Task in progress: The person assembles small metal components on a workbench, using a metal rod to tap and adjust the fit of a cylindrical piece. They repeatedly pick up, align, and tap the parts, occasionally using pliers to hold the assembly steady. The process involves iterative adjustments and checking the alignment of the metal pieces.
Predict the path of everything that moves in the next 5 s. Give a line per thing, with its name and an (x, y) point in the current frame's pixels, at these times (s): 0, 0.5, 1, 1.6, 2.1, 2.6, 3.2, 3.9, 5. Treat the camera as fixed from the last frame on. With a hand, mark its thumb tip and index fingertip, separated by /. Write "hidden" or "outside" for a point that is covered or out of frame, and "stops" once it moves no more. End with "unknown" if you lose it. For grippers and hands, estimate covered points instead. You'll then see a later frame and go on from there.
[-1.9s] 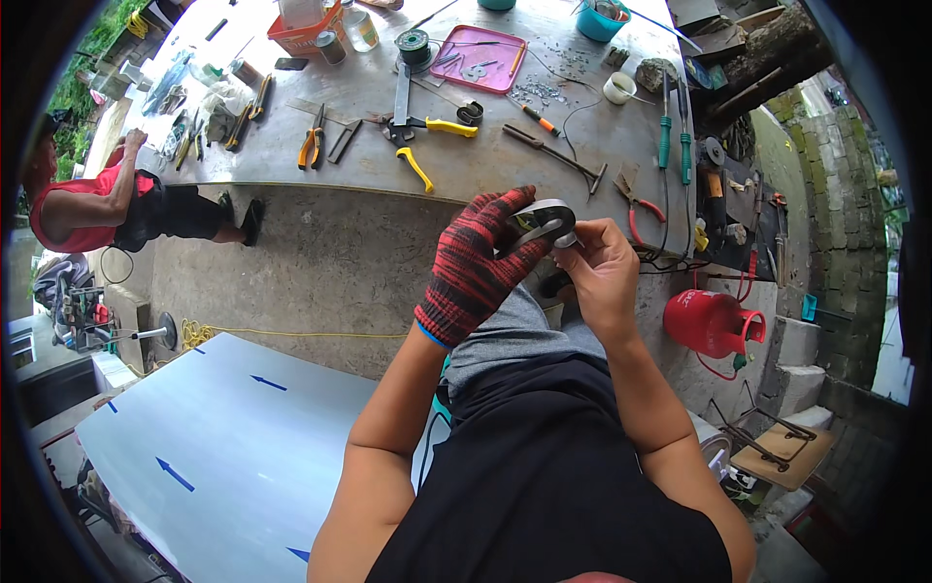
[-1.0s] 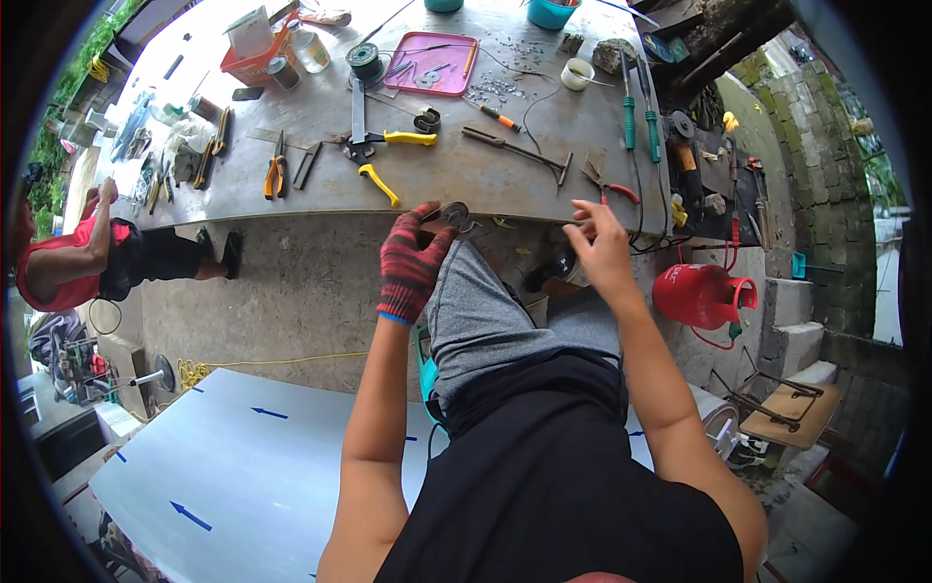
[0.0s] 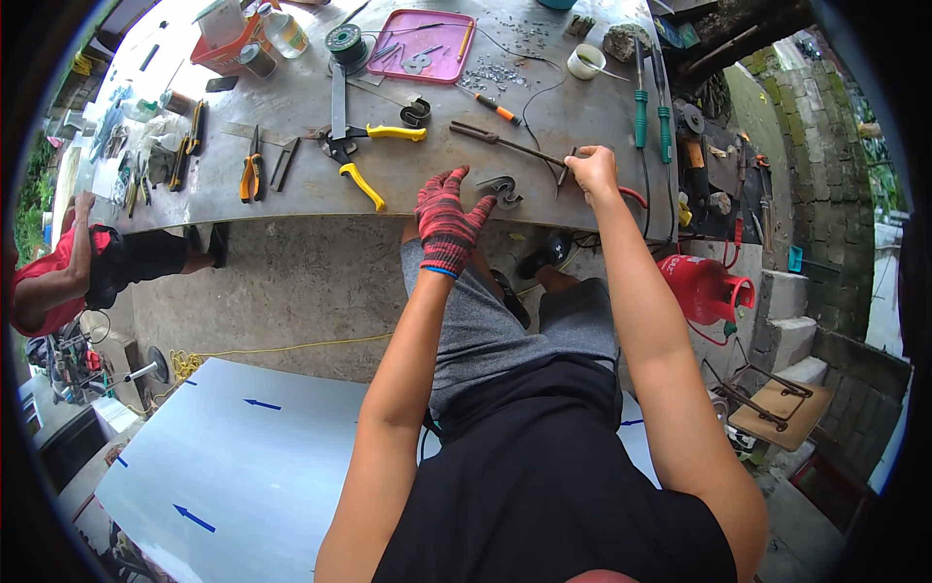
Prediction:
rusty T-handle metal rod tool: (514, 146) (504, 137) (484, 218) (481, 219) (480, 197) (471, 194) (475, 186) stops
left hand: (489, 201)/(461, 169) (477, 208)/(432, 167) (500, 188)/(492, 174) (507, 202)/(481, 167) (507, 194)/(492, 171) stops
right hand: (570, 159)/(584, 151) (559, 119)/(569, 111) (561, 168)/(560, 144) (575, 146)/(576, 136) (551, 140)/(553, 135) (549, 138)/(553, 134) (541, 139)/(545, 131) (532, 138)/(527, 120) (549, 155)/(548, 143)

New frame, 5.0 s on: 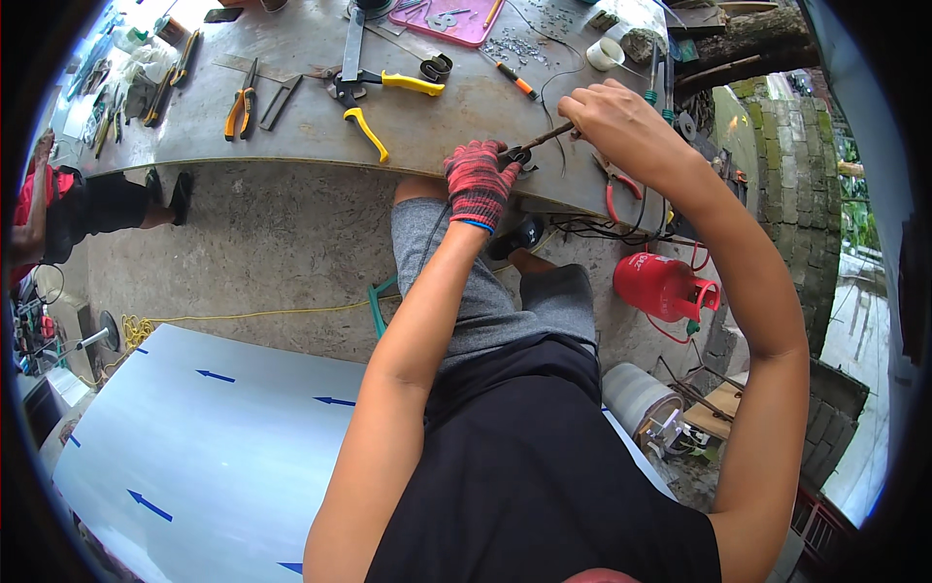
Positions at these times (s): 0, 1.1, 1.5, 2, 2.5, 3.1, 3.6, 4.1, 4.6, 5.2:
rusty T-handle metal rod tool: (550, 134) (549, 138) (554, 137) (552, 140) (554, 141) (554, 145) (556, 143) (555, 149) stops
right hand: (577, 131)/(578, 119) (576, 131)/(587, 119) (576, 131)/(586, 121) (575, 137)/(583, 130) (583, 132)/(589, 128) (583, 136)/(583, 135) (582, 135)/(582, 137) (581, 147)/(581, 146) stops

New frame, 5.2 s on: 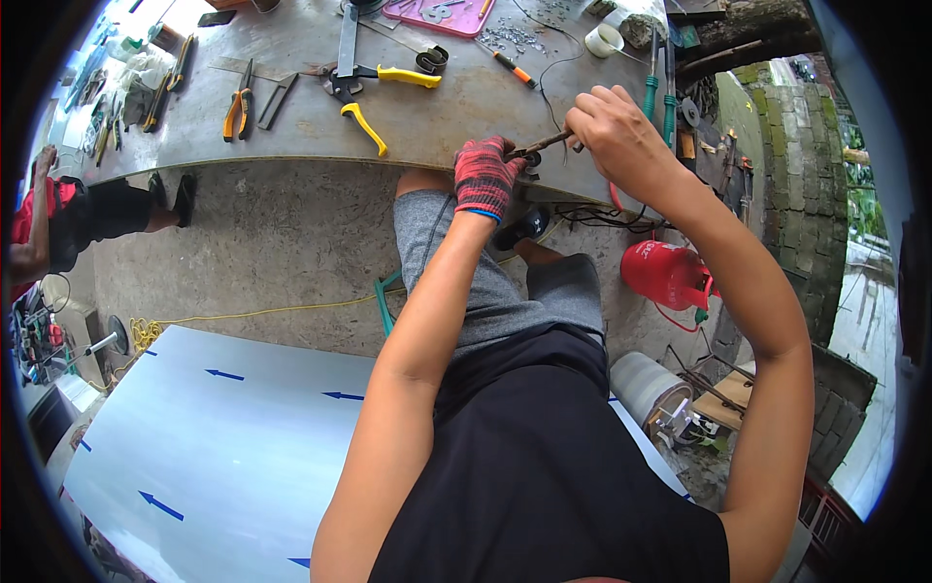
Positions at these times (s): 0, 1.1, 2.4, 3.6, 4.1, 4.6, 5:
rusty T-handle metal rod tool: (555, 138) (548, 138) (444, 77) (434, 100) stops
left hand: (522, 163)/(506, 149) (511, 167)/(507, 154) (509, 168)/(506, 157) (499, 171)/(495, 159) (498, 180)/(494, 166) (497, 178)/(496, 161) (526, 178)/(535, 158)
right hand: (580, 134)/(585, 132) (573, 131)/(572, 131) (493, 76)/(492, 67) (536, 166)/(532, 149) (531, 170)/(528, 154) (533, 170)/(529, 152) (559, 178)/(558, 144)

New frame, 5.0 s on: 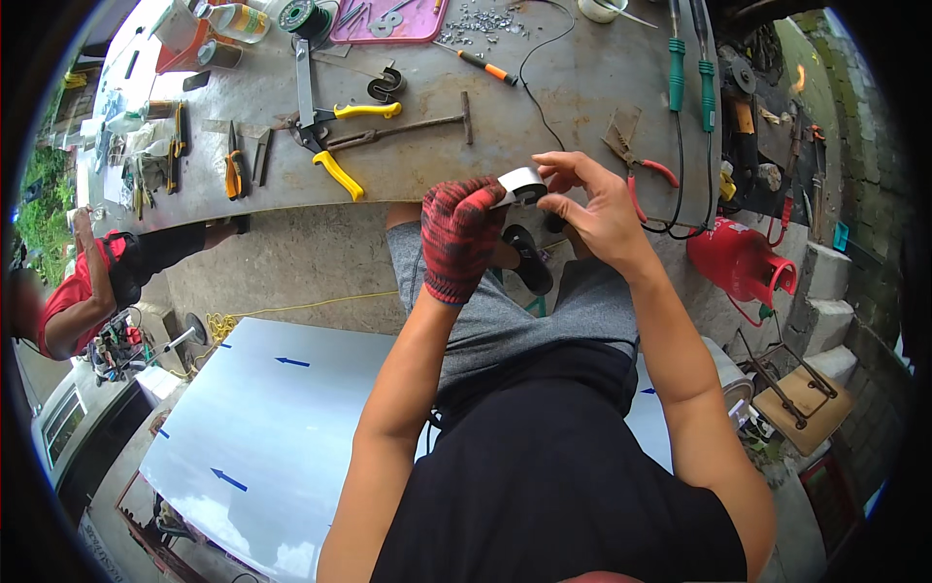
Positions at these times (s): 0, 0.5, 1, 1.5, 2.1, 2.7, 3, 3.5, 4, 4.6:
S-shaped metal letter piece: (521, 188) (542, 234) (532, 243) (530, 231) (460, 210) (485, 176) (490, 165) (486, 176) (486, 176) (486, 168)
rusty T-handle metal rod tool: (403, 128) (403, 128) (403, 128) (403, 128) (403, 128) (393, 121) (386, 119) (310, 229) (434, 194) (388, 251)
left hand: (506, 206)/(501, 192) (513, 257)/(522, 256) (512, 257)/(510, 239) (504, 235)/(495, 207) (446, 219)/(433, 201) (472, 179)/(460, 159) (479, 172)/(465, 148) (468, 144)/(420, 118) (432, 130)/(460, 128) (495, 178)/(466, 138)
right hand: (540, 207)/(537, 163) (558, 260)/(555, 214) (555, 253)/(556, 221) (562, 210)/(563, 193) (486, 107)/(503, 95) (466, 93)/(473, 89) (460, 75)/(460, 66) (505, 35)/(472, 3) (552, 187)/(484, 133) (544, 139)/(537, 136)

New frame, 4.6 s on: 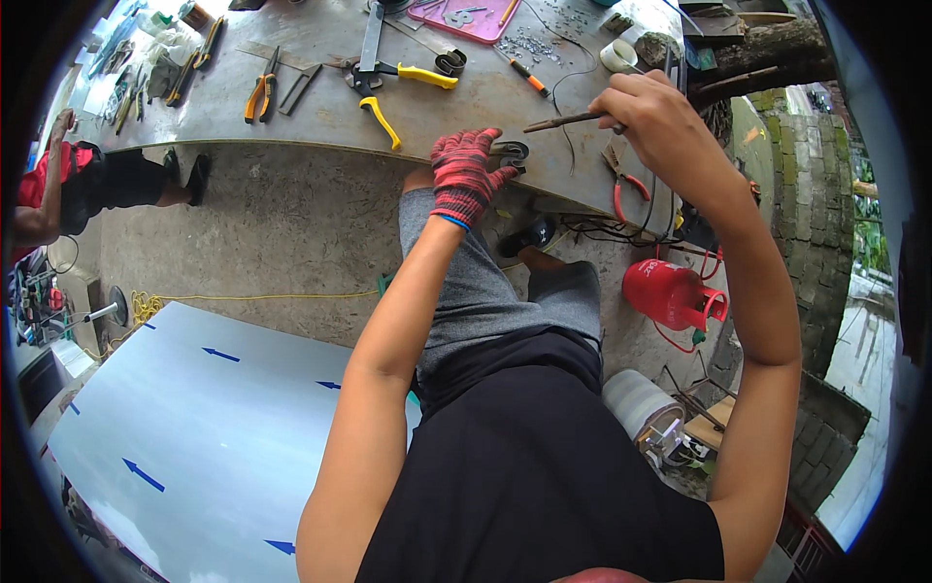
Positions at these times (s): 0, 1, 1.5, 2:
rusty T-handle metal rod tool: (577, 118) (538, 125) stops
right hand: (620, 116)/(614, 114) (574, 127)/(576, 126) (570, 125)/(572, 125) (571, 130)/(569, 130)

